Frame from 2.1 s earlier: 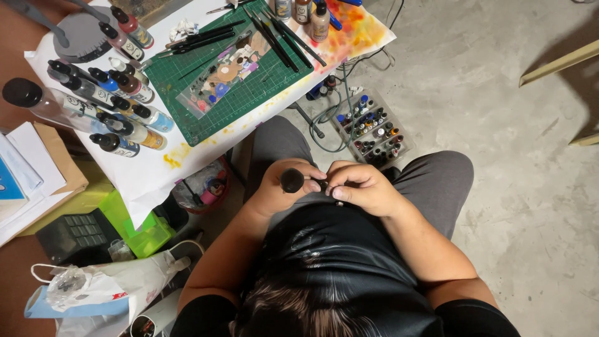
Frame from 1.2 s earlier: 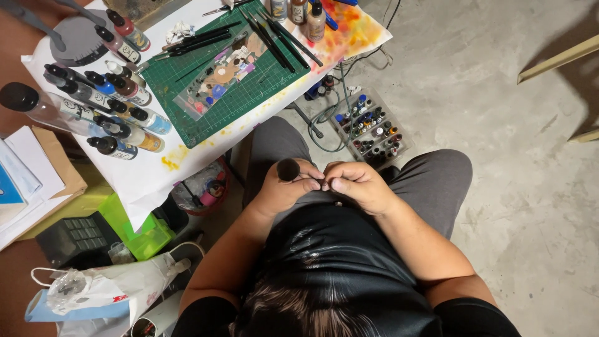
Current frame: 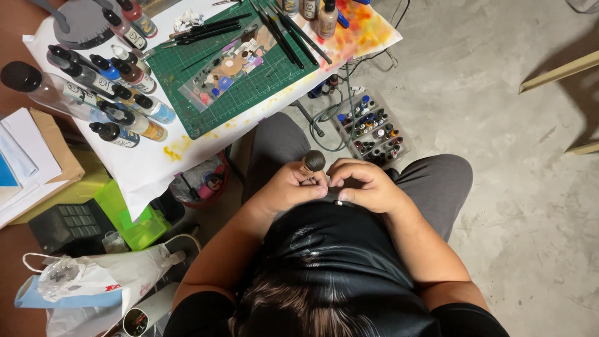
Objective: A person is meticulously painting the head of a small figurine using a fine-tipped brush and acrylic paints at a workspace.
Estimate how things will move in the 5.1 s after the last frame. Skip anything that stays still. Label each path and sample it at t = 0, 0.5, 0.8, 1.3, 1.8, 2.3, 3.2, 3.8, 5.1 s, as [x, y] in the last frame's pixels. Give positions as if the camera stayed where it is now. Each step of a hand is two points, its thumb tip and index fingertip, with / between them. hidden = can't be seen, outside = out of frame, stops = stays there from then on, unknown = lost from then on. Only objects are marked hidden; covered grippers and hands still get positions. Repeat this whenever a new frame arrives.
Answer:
dark-haired figurine head: [313, 164] [312, 152] [312, 151] [314, 147] [329, 137] [346, 136] stops
miniature black eyeglasses: hidden hidden hidden hidden [361, 160] [354, 142] stops
left hand: [328, 192]/[329, 188] [328, 179]/[329, 180] [327, 177]/[330, 176] [315, 162]/[330, 157] [326, 160]/[340, 161] [336, 162]/[339, 173] [336, 164]/[334, 179] [334, 163]/[332, 177] [336, 163]/[348, 167]
right hand: [336, 196]/[329, 186] [332, 184]/[332, 176] [333, 182]/[334, 175] [344, 178]/[347, 170] [359, 167]/[365, 158] [354, 152]/[361, 141] [353, 149]/[360, 137] [352, 150]/[360, 137] [354, 144]/[361, 138]

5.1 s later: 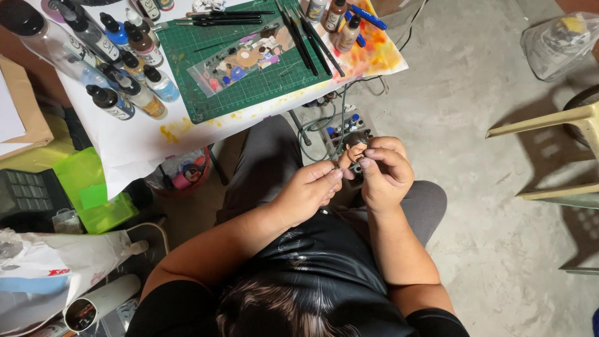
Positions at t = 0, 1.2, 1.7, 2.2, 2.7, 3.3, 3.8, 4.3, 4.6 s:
dark-haired figurine head: [355, 147] [342, 136] [334, 140] [341, 157] [340, 153] [315, 152] [318, 153] [325, 153] [327, 153]
miniature black eyeglasses: [360, 154] hidden hidden hidden hidden hidden hidden [333, 157] [334, 158]
left hand: [340, 172]/[351, 178] [344, 178]/[347, 173] [338, 175]/[340, 173] [339, 176]/[338, 176] [340, 175]/[339, 175] [317, 167]/[332, 169] [319, 163]/[328, 176] stops
right hand: [363, 157]/[369, 152] [360, 172]/[365, 170] [360, 181]/[365, 166] [342, 179]/[349, 159] [343, 177]/[349, 159] [349, 170]/[358, 146] [334, 166]/[344, 143] stops

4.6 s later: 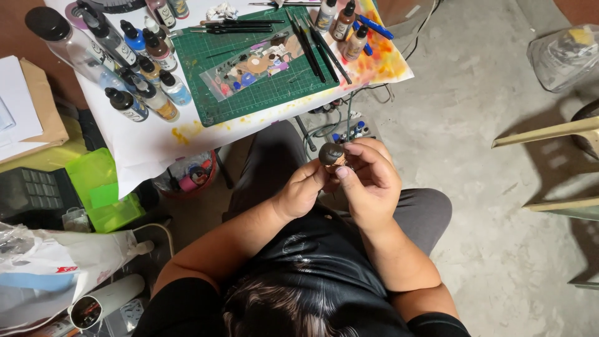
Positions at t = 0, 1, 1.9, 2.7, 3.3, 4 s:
dark-haired figurine head: [332, 157] [326, 186] [318, 191] [311, 188] [309, 169] [316, 168]
miniature black eyeglasses: [340, 161] [338, 187] [337, 193] [330, 192] [327, 178] [330, 175]
left hand: [327, 165]/[336, 178] [339, 177]/[342, 191] [344, 196]/[341, 193] [346, 196]/[339, 195] [331, 160]/[331, 160] [347, 170]/[355, 171]
right hand: [338, 166]/[348, 147] [330, 197]/[340, 172] [332, 207]/[341, 184] [327, 207]/[337, 183] [326, 191]/[339, 169] [330, 185]/[343, 166]

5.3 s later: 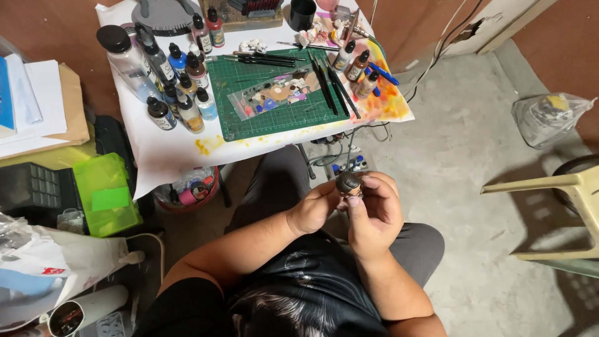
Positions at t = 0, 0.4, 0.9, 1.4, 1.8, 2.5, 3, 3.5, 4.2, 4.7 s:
dark-haired figurine head: [349, 185] [351, 186] [349, 185] [347, 184] [343, 180] [343, 168] [345, 167] [346, 166] [348, 166] [354, 171]
miniature black eyeglasses: [353, 192] [354, 192] [354, 191] [353, 189] [350, 184] [343, 170] [347, 170] [347, 169] [349, 170] [365, 176]
left hand: [344, 193]/[346, 202] [345, 191]/[346, 204] [345, 191]/[346, 201] [344, 191]/[346, 198] [342, 194]/[345, 198] [338, 184]/[339, 193] [340, 182]/[344, 192] [340, 181]/[342, 190] [343, 180]/[345, 192] [343, 179]/[352, 181]
right hand: [356, 196]/[367, 182] [357, 196]/[367, 181] [353, 196]/[365, 180] [352, 196]/[363, 180] [351, 195]/[365, 177] [359, 189]/[376, 172] [363, 182]/[375, 167] [363, 181]/[373, 166] stops

